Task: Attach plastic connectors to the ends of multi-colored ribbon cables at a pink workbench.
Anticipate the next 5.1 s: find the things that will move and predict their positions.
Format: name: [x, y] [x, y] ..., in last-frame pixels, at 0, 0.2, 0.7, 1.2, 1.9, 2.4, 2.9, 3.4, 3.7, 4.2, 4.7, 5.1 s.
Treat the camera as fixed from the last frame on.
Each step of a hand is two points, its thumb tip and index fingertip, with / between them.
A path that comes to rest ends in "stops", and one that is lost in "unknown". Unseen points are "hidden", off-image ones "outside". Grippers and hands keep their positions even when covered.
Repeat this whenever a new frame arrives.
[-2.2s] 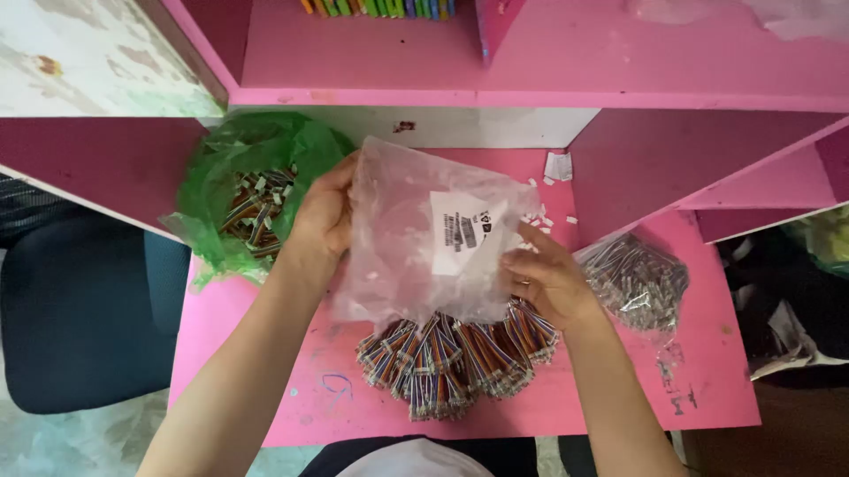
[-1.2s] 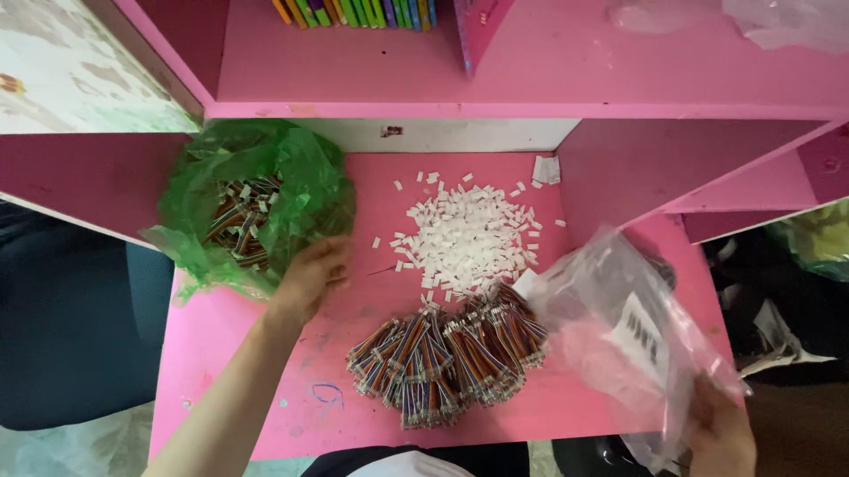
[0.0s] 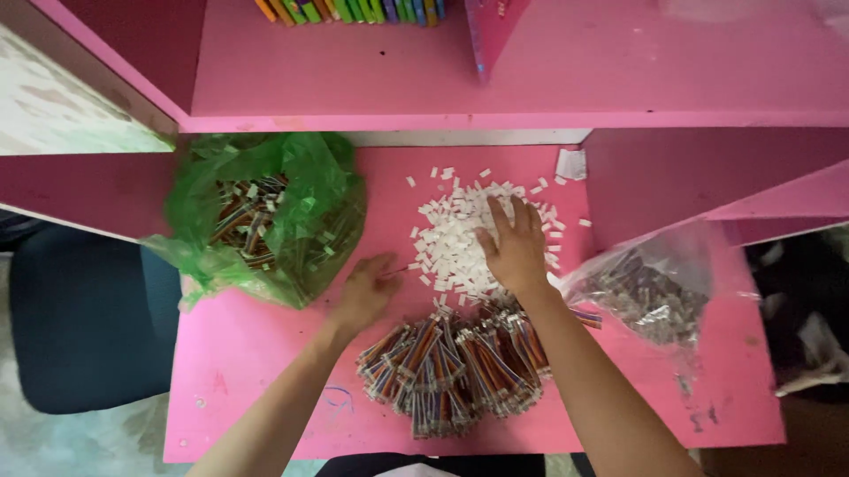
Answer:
handful of white plastic connectors: hidden [496, 223] [501, 238] [500, 289] [500, 285] [459, 386] [472, 391] [486, 397] [489, 372] [494, 381] [480, 371] [476, 369]
multi-colored ribbon cable: hidden hidden hidden hidden [403, 344] [418, 321] [422, 346] [428, 369] [422, 398] [426, 406] [424, 366] [422, 368]
left hand: [398, 279]/[390, 254] [377, 331]/[383, 311] [403, 362]/[392, 366] [395, 361]/[388, 373] [398, 360]/[395, 373] [417, 343]/[436, 342] [416, 321]/[435, 313] [415, 337]/[436, 330] [443, 372]/[454, 384] [440, 377]/[460, 383] [425, 350]/[439, 358] [435, 368]/[452, 370]
right hand: [481, 225]/[489, 200] [466, 227]/[472, 214] [496, 213]/[488, 217] [512, 249]/[493, 259] [504, 241]/[492, 249] [430, 358]/[438, 375] [439, 384]/[436, 385] [448, 402]/[453, 406] [459, 339]/[446, 343] [468, 340]/[454, 342] [467, 320]/[450, 325] [461, 332]/[434, 324]

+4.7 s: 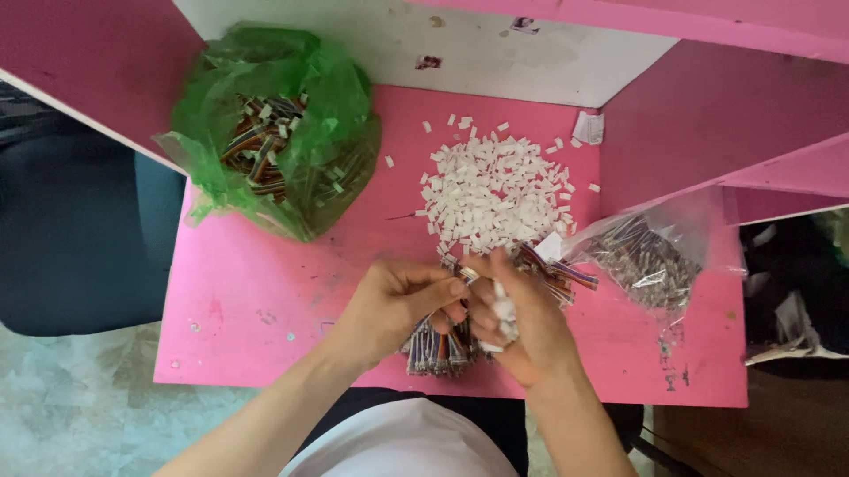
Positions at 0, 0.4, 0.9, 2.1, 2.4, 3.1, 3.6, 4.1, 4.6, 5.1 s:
handful of white plastic connectors: [503, 315] [499, 313] [507, 327] [524, 329] [519, 330] [514, 293] [506, 293] [506, 296] [502, 304] [511, 306]
multi-colored ribbon cable: [451, 302] [450, 302] [437, 307] [431, 303] [433, 303] [446, 282] [445, 279] [441, 283] [441, 277] [464, 264]
left hand: [454, 285]/[465, 296] [465, 302]/[479, 308] [456, 308]/[455, 318] [455, 301]/[451, 311] [460, 302]/[448, 310] [455, 289]/[457, 290] [454, 288]/[448, 296] [431, 295]/[440, 304] [449, 288]/[438, 296] [441, 285]/[457, 265]
right hand: [496, 263]/[475, 269] [488, 275]/[459, 267] [490, 301]/[469, 284] [494, 299]/[482, 283] [496, 297]/[483, 281] [479, 284]/[478, 274] [472, 285]/[466, 277] [476, 287]/[472, 278] [470, 279]/[466, 270] [495, 267]/[488, 268]

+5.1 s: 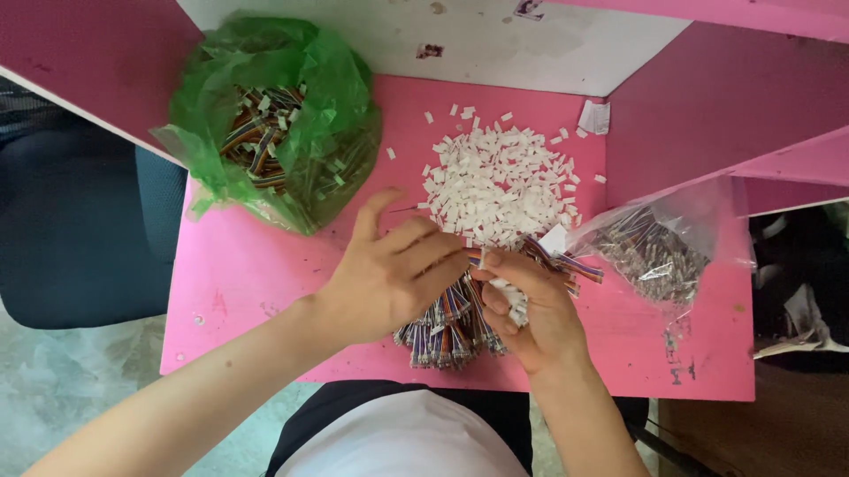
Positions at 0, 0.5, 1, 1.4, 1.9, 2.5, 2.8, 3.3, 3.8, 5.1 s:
handful of white plastic connectors: [512, 301] [506, 300] [498, 306] [506, 308] [503, 312] [500, 312] [501, 311] [514, 276] [516, 244] [499, 297]
multi-colored ribbon cable: [464, 258] [464, 258] [462, 265] [460, 260] [466, 267] [464, 267] [454, 272] [335, 244] [323, 253] [323, 253]
multi-colored ribbon cable: hidden hidden hidden hidden hidden hidden hidden hidden [421, 291] [436, 281]
left hand: [441, 279]/[457, 259] [436, 280]/[454, 259] [439, 293]/[456, 266] [452, 281]/[448, 270] [443, 288]/[449, 268] [449, 281]/[452, 263] [439, 278]/[441, 272] [346, 243]/[344, 239] [417, 311]/[408, 309] [450, 264]/[462, 274]
right hand: [496, 262]/[489, 263] [491, 263]/[486, 263] [483, 267]/[482, 268] [485, 265]/[477, 256] [481, 270]/[474, 263] [478, 272]/[474, 263] [475, 277]/[470, 268] [522, 237]/[499, 247] [515, 208]/[505, 212] [488, 242]/[468, 262]

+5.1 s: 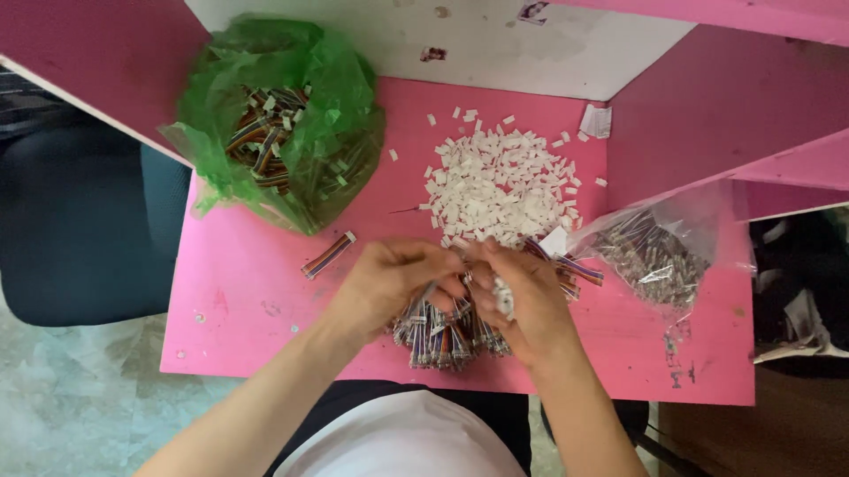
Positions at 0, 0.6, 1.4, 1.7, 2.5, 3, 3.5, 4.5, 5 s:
handful of white plastic connectors: [503, 298] [500, 320] [513, 323] [510, 324] [516, 324] [508, 295] [500, 293] hidden hidden
multi-colored ribbon cable: [440, 281] [436, 300] [419, 304] [418, 305] [424, 301] [436, 290] [438, 282] [338, 247] [338, 247]
left hand: [455, 264]/[467, 275] [451, 290]/[459, 306] [445, 300]/[444, 316] [450, 300]/[445, 318] [450, 305]/[445, 313] [453, 299]/[439, 306] [433, 298]/[424, 304] [459, 304]/[443, 296] [441, 281]/[456, 288]
right hand: [493, 243]/[471, 263] [479, 286]/[454, 277] [486, 296]/[467, 284] [488, 292]/[468, 280] [482, 296]/[466, 281] [467, 296]/[462, 281] [463, 290]/[461, 281] [471, 292]/[460, 313] [467, 321]/[465, 330]

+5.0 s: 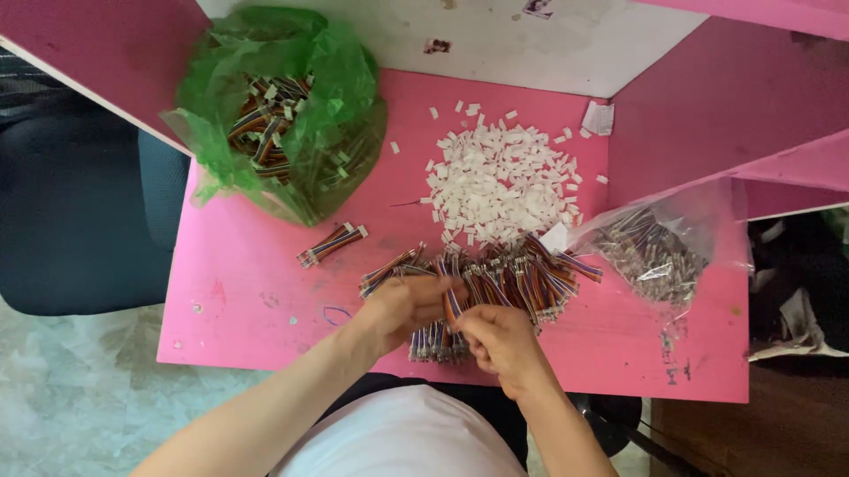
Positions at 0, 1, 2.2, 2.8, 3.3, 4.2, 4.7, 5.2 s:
handful of white plastic connectors: hidden [519, 320] [522, 336] [520, 332] [529, 337] [535, 334] [535, 328] [524, 296]
multi-colored ribbon cable: [450, 294] [464, 298] [456, 305] [456, 305] [451, 310] [436, 308] [437, 308] [452, 294]
left hand: [441, 279]/[456, 286] [476, 284]/[488, 295] [469, 293]/[480, 305] [473, 296]/[482, 306] [473, 307]/[477, 314] [465, 303]/[456, 316] [463, 306]/[460, 318] [465, 304]/[451, 315]
right hand: [466, 319]/[464, 328] [505, 268]/[481, 272] [495, 304]/[477, 305] [496, 301]/[479, 279] [498, 307]/[481, 287] [504, 303]/[487, 289] [499, 307]/[485, 291] [489, 303]/[480, 289]

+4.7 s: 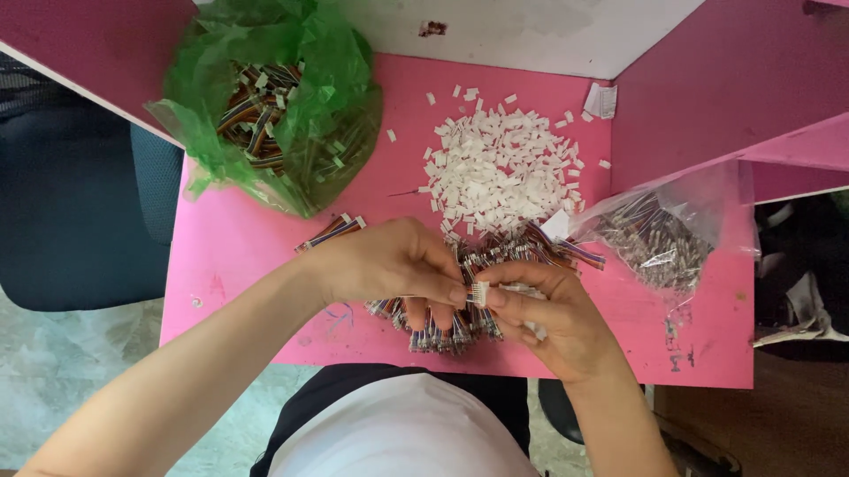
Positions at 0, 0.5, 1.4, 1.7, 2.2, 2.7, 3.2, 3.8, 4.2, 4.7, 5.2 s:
handful of white plastic connectors: [533, 318] [522, 286] [507, 298] [502, 289] [547, 288] [502, 319] [509, 313] [520, 303] [525, 311] [533, 323] [532, 322]
multi-colored ribbon cable: [431, 299] [447, 285] [442, 287] [441, 281] [319, 221] stops
multi-colored ribbon cable: hidden hidden hidden hidden hidden [459, 274] [453, 266] [459, 286] [458, 302] [448, 297] [437, 300]
left hand: [459, 297]/[457, 309] [461, 294]/[447, 306] [441, 288]/[439, 301] [439, 280]/[441, 286] [388, 247]/[398, 230] [430, 289]/[453, 270] [442, 231]/[464, 234] [471, 272]/[482, 284] [472, 291]/[483, 309] [462, 286]/[474, 294] [461, 296]/[464, 306]
right hand: [497, 297]/[482, 281] [487, 293]/[478, 280] [476, 290]/[470, 277] [466, 291]/[465, 277] [551, 238]/[526, 249] [476, 284]/[467, 306] [461, 299]/[456, 311] [507, 252]/[501, 278] [509, 268]/[490, 258] [500, 288]/[482, 277] [507, 291]/[489, 277]

